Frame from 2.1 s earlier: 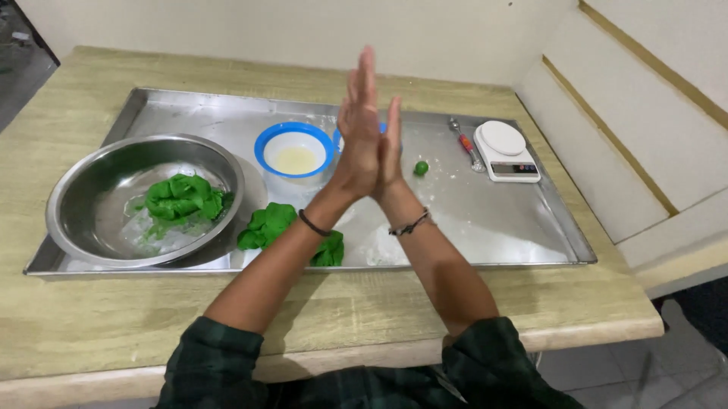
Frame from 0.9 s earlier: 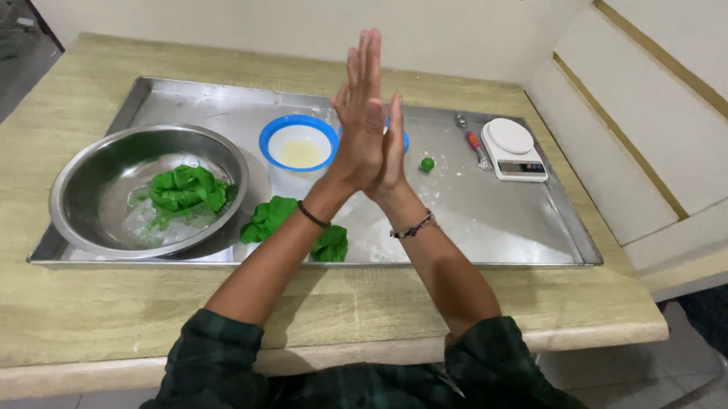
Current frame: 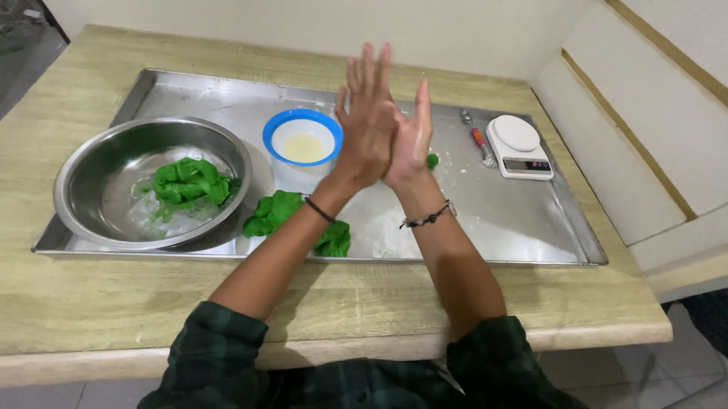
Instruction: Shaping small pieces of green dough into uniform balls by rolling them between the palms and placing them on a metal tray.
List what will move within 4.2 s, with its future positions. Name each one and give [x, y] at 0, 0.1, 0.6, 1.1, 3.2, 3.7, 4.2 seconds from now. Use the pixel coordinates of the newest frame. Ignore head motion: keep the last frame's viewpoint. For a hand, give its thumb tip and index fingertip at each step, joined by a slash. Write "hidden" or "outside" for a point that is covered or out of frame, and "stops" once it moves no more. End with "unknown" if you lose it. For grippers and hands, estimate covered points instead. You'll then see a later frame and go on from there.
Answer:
left hand: [388, 103]/[382, 48] [419, 126]/[418, 61] [393, 106]/[377, 54] [402, 109]/[394, 45] [390, 120]/[388, 71] [403, 128]/[401, 78] [410, 137]/[410, 83]
right hand: [397, 90]/[336, 85] [400, 87]/[339, 84] [416, 97]/[364, 74] [414, 93]/[361, 82] [390, 98]/[345, 91] [405, 94]/[356, 85] [389, 95]/[344, 90]

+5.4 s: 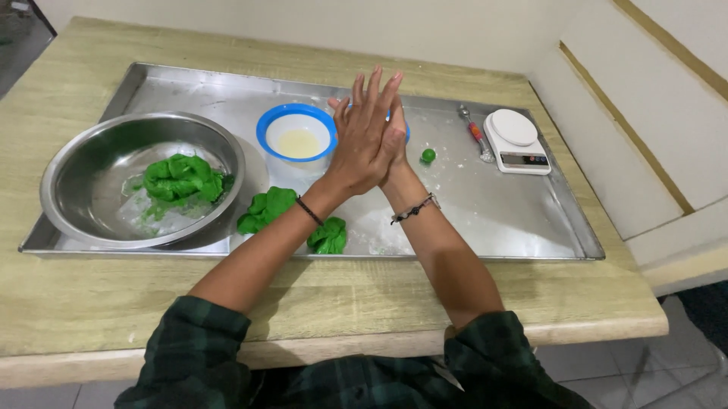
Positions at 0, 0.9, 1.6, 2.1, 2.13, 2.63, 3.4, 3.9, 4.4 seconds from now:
left hand: [400, 128]/[396, 78] [403, 127]/[399, 77] [397, 119]/[390, 61] [370, 94]/[357, 31] [369, 92]/[355, 30] [365, 90]/[353, 35] [397, 124]/[399, 80] [403, 132]/[406, 80] [362, 98]/[357, 56]
right hand: [392, 98]/[353, 88] [394, 130]/[368, 112] [351, 121]/[353, 85] [332, 117]/[351, 71] [334, 116]/[351, 71] [356, 106]/[342, 76] [401, 83]/[340, 81] [405, 90]/[357, 74] [356, 103]/[327, 91]

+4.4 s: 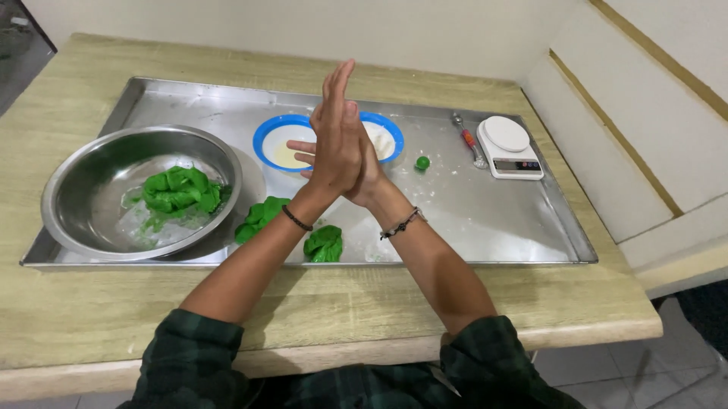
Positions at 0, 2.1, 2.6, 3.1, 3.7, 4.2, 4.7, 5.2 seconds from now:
left hand: [355, 104]/[349, 63] [360, 144]/[375, 91] [392, 143]/[390, 90] [378, 127]/[372, 76] [366, 118]/[361, 69] [384, 126]/[385, 73] [378, 120]/[370, 70] [367, 111]/[361, 66]
right hand: [349, 109]/[322, 98] [383, 101]/[338, 97] [324, 131]/[338, 90] [367, 112]/[346, 93] [367, 103]/[322, 99] [393, 121]/[346, 100] [372, 102]/[336, 88] [369, 101]/[325, 101]

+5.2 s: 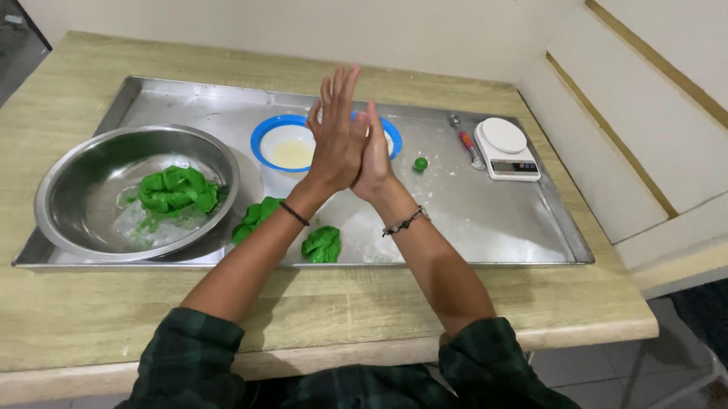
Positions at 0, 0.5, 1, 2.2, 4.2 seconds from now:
left hand: [366, 112]/[360, 67] [392, 138]/[391, 90] [396, 145]/[400, 99] [357, 109]/[347, 69] [341, 124]/[355, 93]
right hand: [368, 102]/[324, 101] [391, 102]/[336, 103] [398, 98]/[364, 93] [390, 102]/[347, 88] [371, 102]/[340, 94]

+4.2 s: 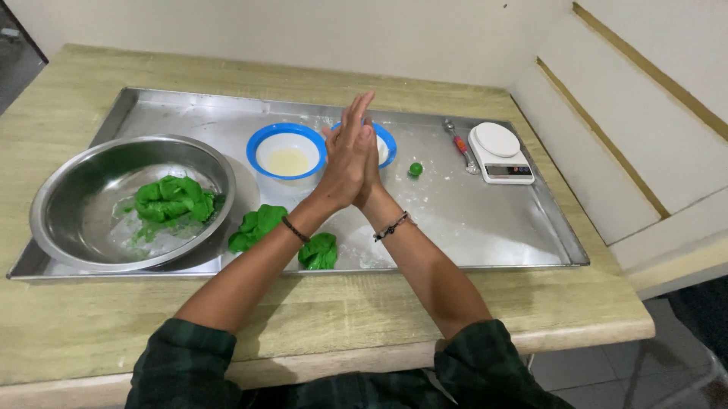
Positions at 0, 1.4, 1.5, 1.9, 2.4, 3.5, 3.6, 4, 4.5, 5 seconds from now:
left hand: [335, 133]/[348, 102] [355, 125]/[355, 90] [354, 125]/[352, 93] [367, 135]/[364, 95] [364, 134]/[358, 87] [395, 159]/[389, 108] [390, 155]/[373, 119] [406, 155]/[401, 102] [382, 138]/[377, 105] [384, 135]/[378, 87]
right hand: [364, 111]/[334, 104] [373, 115]/[333, 106] [378, 113]/[337, 105] [371, 117]/[327, 118] [368, 110]/[322, 111] [388, 111]/[338, 105] [381, 111]/[331, 106] [382, 110]/[332, 102] [392, 108]/[349, 107] [363, 119]/[324, 111]

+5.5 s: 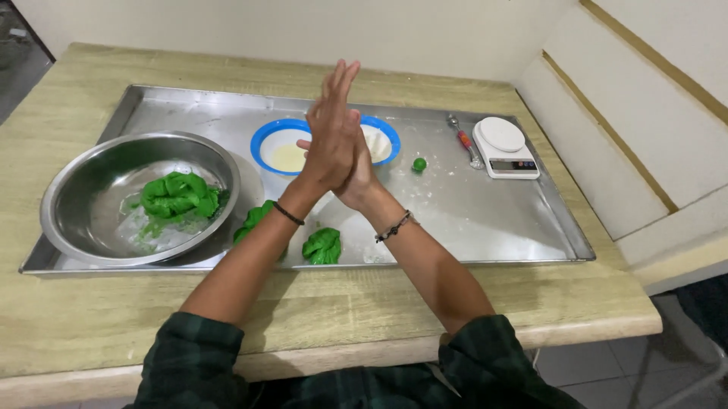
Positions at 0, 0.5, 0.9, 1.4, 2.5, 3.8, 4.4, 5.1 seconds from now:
left hand: [356, 117]/[357, 69] [372, 128]/[369, 82] [347, 114]/[339, 67] [326, 102]/[326, 66] [384, 146]/[381, 97] [364, 122]/[357, 74] [393, 150]/[389, 98] [363, 129]/[360, 88]
right hand: [372, 104]/[324, 107] [377, 108]/[337, 97] [355, 112]/[321, 105] [358, 109]/[322, 108] [382, 107]/[351, 99] [367, 106]/[315, 106] [386, 104]/[331, 102] [369, 104]/[323, 98]

